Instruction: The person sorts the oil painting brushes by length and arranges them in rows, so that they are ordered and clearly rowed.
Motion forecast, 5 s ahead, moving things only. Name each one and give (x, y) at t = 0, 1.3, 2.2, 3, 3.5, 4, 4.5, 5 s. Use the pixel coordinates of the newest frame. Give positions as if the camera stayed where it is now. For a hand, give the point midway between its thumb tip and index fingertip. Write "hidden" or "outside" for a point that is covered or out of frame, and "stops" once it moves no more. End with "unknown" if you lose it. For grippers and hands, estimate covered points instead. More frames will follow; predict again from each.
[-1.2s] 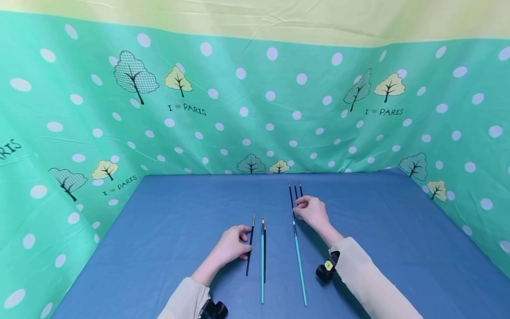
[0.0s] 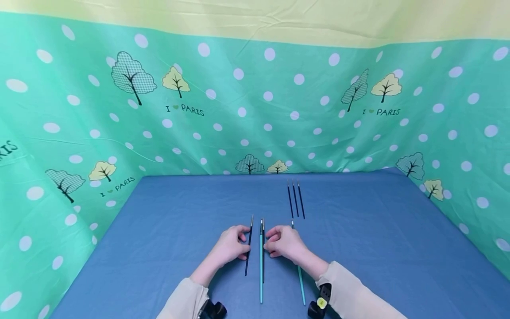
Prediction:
short dark-handled paintbrush: (264, 252) (265, 249) (267, 246) (272, 242) (278, 239) (292, 222) (303, 210) (307, 203)
right hand: (263, 243) (262, 243) (265, 240) (267, 238) (274, 232) (289, 218) (300, 207) (305, 200)

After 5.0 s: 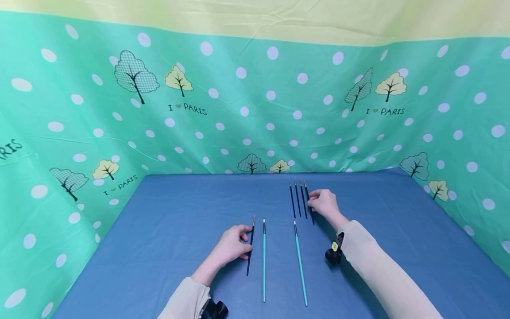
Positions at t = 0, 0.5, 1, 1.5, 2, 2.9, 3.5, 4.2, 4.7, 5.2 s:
right hand: (308, 200) (309, 196) (308, 196) (309, 196) (306, 198) (273, 223) (261, 242) (262, 243) (264, 242) (266, 241)

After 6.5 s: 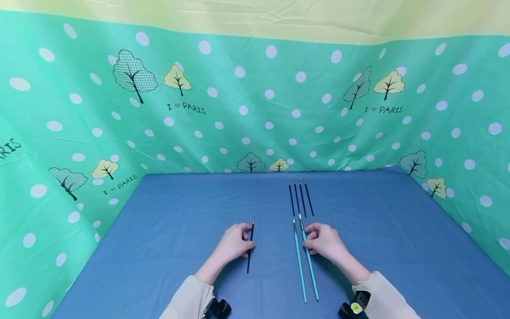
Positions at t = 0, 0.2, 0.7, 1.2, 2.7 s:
short dark-handled paintbrush: (251, 244) (252, 242) (252, 241) (263, 231) (282, 200)
left hand: (251, 237) (251, 237) (251, 236) (262, 225) (279, 194)

